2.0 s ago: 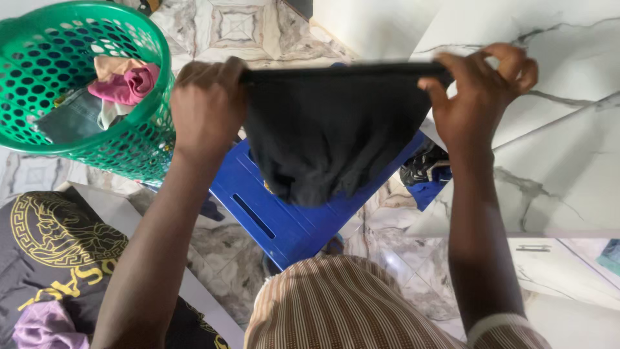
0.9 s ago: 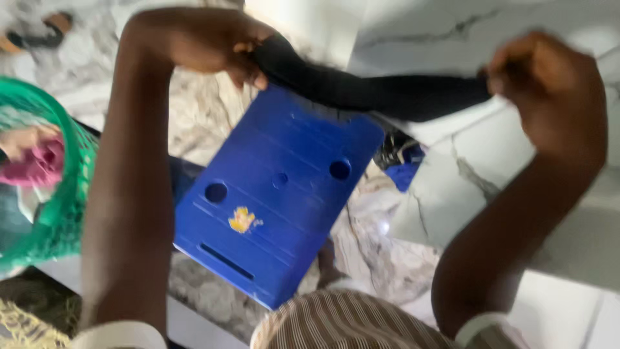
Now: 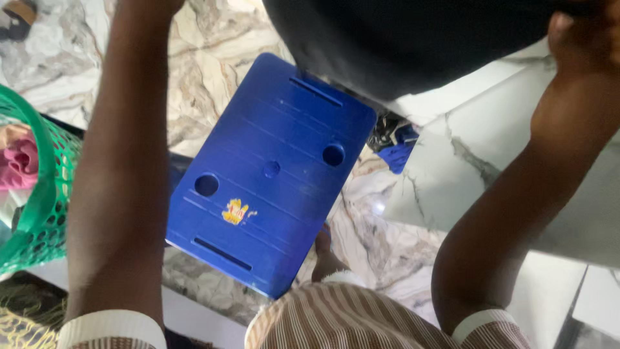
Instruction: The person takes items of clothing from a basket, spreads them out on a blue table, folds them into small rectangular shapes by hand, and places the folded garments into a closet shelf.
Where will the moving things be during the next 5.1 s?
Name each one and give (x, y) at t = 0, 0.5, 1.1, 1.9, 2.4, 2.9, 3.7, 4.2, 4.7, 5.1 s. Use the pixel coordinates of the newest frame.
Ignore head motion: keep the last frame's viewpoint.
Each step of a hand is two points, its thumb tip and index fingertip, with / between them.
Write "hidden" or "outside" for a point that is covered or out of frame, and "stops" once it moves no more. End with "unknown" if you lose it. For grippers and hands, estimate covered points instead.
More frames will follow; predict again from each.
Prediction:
black garment: (407, 41) (278, 144) (272, 176) (283, 154) (290, 145) (288, 150) (261, 180) (258, 184) (262, 186) (284, 200)
left hand: (233, 31)/(230, 32) (185, 168)/(197, 161) (179, 234)/(188, 229) (230, 138)/(226, 133) (262, 107)/(258, 98) (221, 177)/(213, 185) (268, 211)/(251, 209) (290, 263)/(289, 249) (288, 256)/(288, 250) (287, 269)/(286, 258)
right hand: (554, 49)/(559, 38) (302, 231)/(296, 224) (271, 290)/(266, 282) (331, 184)/(333, 174) (344, 143)/(348, 134) (310, 217)/(302, 207) (323, 179)/(331, 166) (327, 179)/(340, 172) (325, 177)/(333, 175) (343, 177)/(350, 166)

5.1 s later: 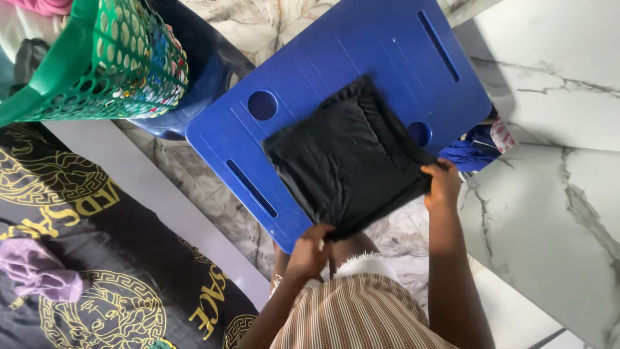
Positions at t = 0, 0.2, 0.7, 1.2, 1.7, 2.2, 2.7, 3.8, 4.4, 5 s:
black garment: (347, 160) (330, 147) (322, 140) (319, 136) (331, 135) (309, 162) (309, 164) (305, 181) (306, 185) (312, 186)
left hand: (326, 239)/(328, 227) (283, 184)/(284, 177) (259, 146)/(260, 147) (266, 144)/(256, 142) (255, 158)/(273, 143) (253, 195)/(259, 190) (276, 168)/(271, 153) (272, 193)/(278, 182) (274, 178)/(273, 167) (292, 187)/(287, 167)
right hand: (422, 164)/(434, 155) (393, 117)/(409, 105) (376, 75)/(385, 69) (350, 133)/(365, 102) (290, 202)/(292, 175) (306, 222)/(303, 210) (323, 197)/(338, 183) (329, 202)/(326, 191) (333, 192)/(347, 169) (319, 192)/(346, 169)

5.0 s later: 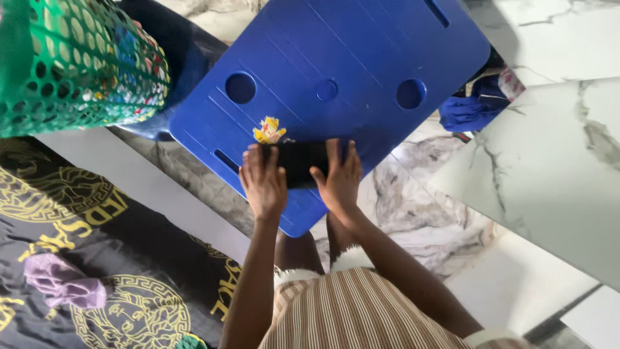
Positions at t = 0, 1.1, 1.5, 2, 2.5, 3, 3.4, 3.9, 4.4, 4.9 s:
black garment: (302, 163) (349, 209) (449, 285) outside outside outside outside outside outside outside
left hand: (281, 167)/(272, 147) (304, 219)/(302, 217) (417, 318)/(399, 292) outside/(607, 298) outside outside outside outside outside outside
right hand: (310, 169)/(335, 141) (406, 229)/(397, 194) (541, 307)/(529, 272) outside outside outside outside outside outside outside

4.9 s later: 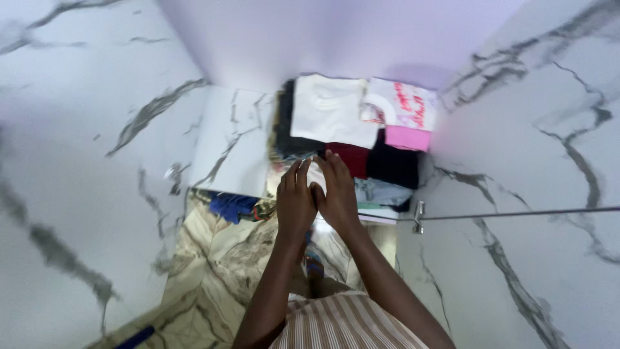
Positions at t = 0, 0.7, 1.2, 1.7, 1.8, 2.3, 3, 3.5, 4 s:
left hand: (312, 184)/(306, 160) outside outside outside outside outside outside outside outside
right hand: (316, 186)/(318, 158) outside outside outside outside outside outside outside outside

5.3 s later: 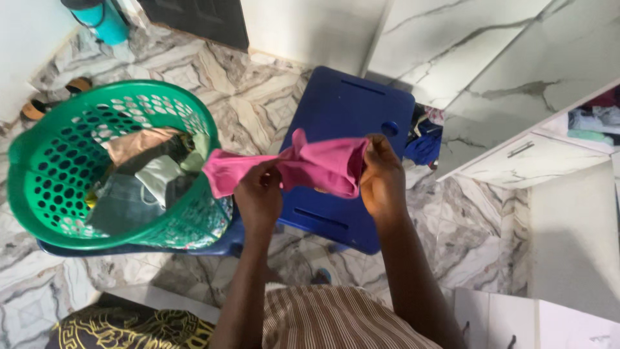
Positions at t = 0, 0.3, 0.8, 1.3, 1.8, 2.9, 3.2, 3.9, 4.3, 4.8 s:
pink sleeveless crop top: (300, 167) (340, 190) (344, 199) (363, 176) (387, 177) (356, 161) (355, 161) (374, 161) (379, 169) (371, 162)
left hand: (275, 168)/(278, 158) (334, 165)/(329, 164) (365, 143)/(364, 148) (359, 143)/(369, 148) (400, 165)/(392, 160) (340, 174)/(333, 178) (330, 190)/(327, 191) (405, 148)/(394, 147) (389, 151)/(381, 152) (364, 169)/(358, 173)
right hand: (366, 151)/(368, 139) (359, 150)/(358, 150) (364, 158)/(370, 146) (405, 129)/(401, 130) (426, 123)/(414, 122) (395, 112)/(395, 105) (400, 106)/(400, 102) (385, 125)/(379, 118) (399, 140)/(390, 132) (407, 106)/(399, 100)

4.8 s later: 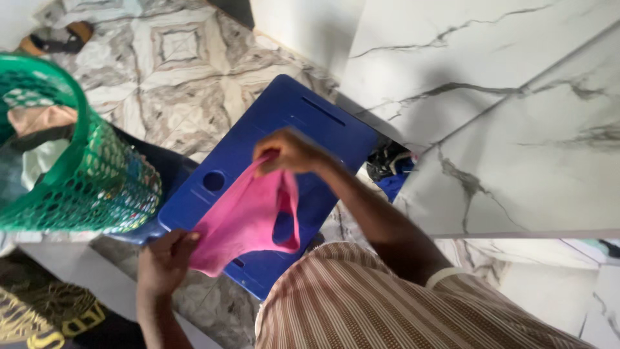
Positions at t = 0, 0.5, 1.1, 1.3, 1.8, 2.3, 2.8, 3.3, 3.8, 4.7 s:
pink sleeveless crop top: (247, 215) (224, 184) (219, 220) (225, 196) (205, 139) (254, 185) (251, 185) (255, 190) (270, 202) (260, 201)
left hand: (195, 235)/(191, 237) (152, 240)/(140, 239) (99, 241)/(106, 238) (120, 228)/(114, 223) (150, 199)/(148, 207) (263, 267)/(254, 260) (319, 212)/(301, 200) (314, 218)/(307, 209) (296, 254)/(290, 246) (222, 246)/(227, 250)
right hand: (258, 177)/(257, 165) (274, 124)/(273, 121) (275, 125)/(272, 112) (275, 109)/(279, 100) (284, 105)/(286, 104) (322, 188)/(326, 180) (316, 198)/(312, 193) (267, 136)/(265, 125) (305, 144)/(306, 139) (269, 142)/(274, 138)

